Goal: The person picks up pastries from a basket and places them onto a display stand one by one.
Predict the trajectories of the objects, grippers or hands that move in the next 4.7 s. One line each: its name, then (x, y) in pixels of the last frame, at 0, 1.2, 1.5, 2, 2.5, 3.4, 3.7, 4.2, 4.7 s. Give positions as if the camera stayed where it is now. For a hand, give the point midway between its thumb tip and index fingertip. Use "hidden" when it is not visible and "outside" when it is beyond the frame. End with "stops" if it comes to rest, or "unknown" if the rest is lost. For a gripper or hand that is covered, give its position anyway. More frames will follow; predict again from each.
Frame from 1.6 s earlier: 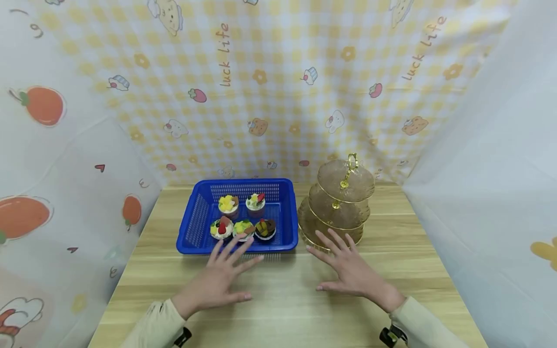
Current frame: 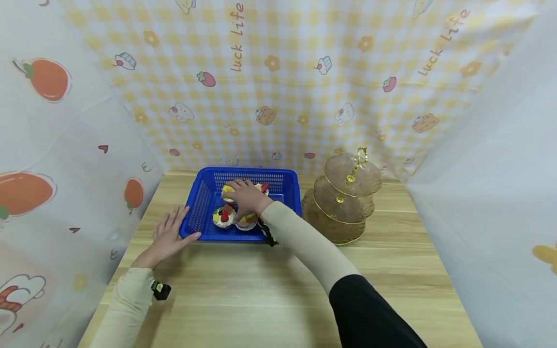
cream cupcake with strawberry and wafer: (224, 217) (222, 218) (222, 218) (221, 217) (230, 208) (252, 198) (267, 194) (314, 182) (349, 176)
right hand: (222, 210) (218, 219) (218, 219) (216, 217) (224, 209) (247, 198) (261, 194) (309, 183) (345, 176)

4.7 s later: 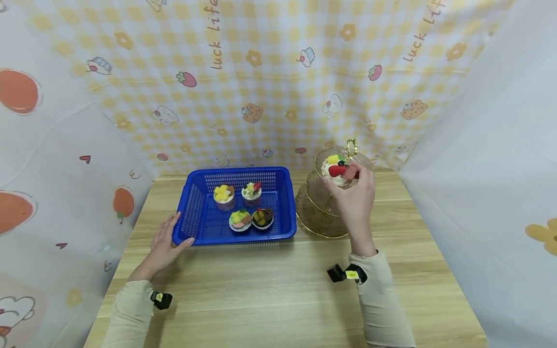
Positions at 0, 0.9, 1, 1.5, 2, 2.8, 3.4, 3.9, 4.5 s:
right hand: (335, 170) (334, 166) (332, 167) (329, 167) (328, 166) (340, 162) (334, 177) (303, 190) (258, 198)

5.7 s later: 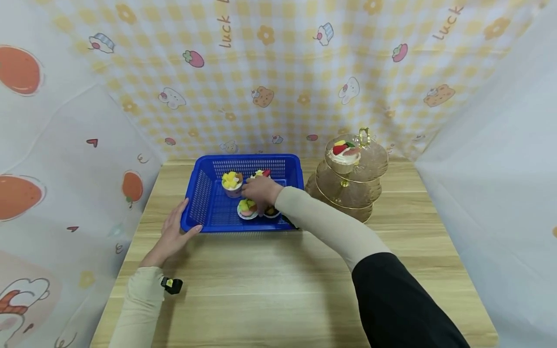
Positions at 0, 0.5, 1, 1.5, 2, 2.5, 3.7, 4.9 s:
cupcake with yellow, green and pink toppings: (248, 209) (248, 209) (248, 208) (246, 210) (243, 201) (246, 198) (335, 197) (389, 151)
right hand: (247, 207) (247, 208) (248, 210) (245, 209) (242, 202) (243, 200) (331, 197) (385, 150)

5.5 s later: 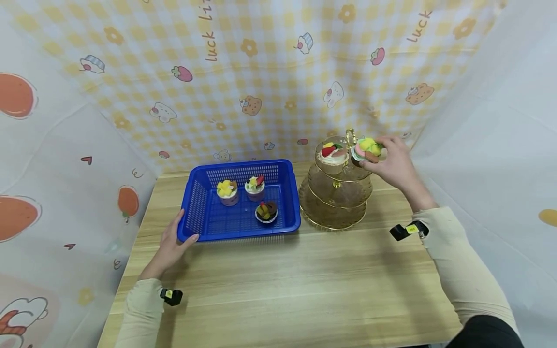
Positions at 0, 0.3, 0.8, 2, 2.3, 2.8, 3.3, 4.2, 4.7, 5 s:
right hand: (366, 151) (364, 151) (365, 151) (368, 153) (371, 144) (347, 165) (284, 201) (264, 211) (258, 210) (256, 210)

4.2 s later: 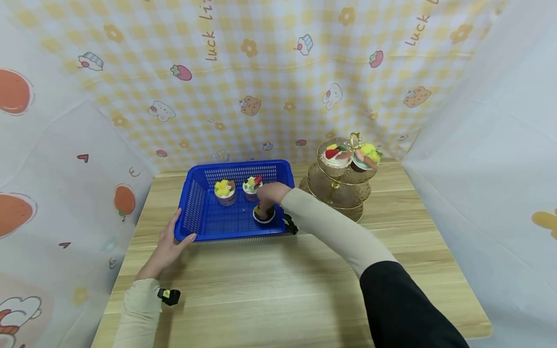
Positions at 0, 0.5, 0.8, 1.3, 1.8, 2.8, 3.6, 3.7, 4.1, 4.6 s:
dark chocolate cupcake with fruit: (264, 214) (263, 213) (263, 213) (264, 213) (265, 214) (265, 215) (266, 203) (267, 201) (261, 197) (267, 190)
right hand: (263, 211) (257, 210) (254, 210) (253, 211) (251, 214) (254, 217) (262, 208) (263, 207) (256, 200) (262, 194)

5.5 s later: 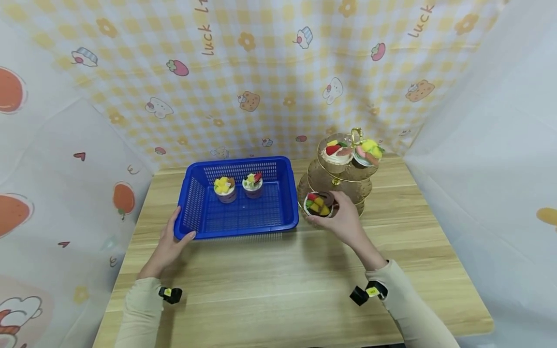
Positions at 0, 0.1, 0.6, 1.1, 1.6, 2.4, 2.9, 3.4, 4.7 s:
dark chocolate cupcake with fruit: (319, 205) (324, 204) (333, 193) (333, 186) (328, 182) stops
right hand: (312, 207) (317, 207) (326, 194) (326, 184) (324, 182) (322, 179) (322, 188) (330, 191) (293, 206)

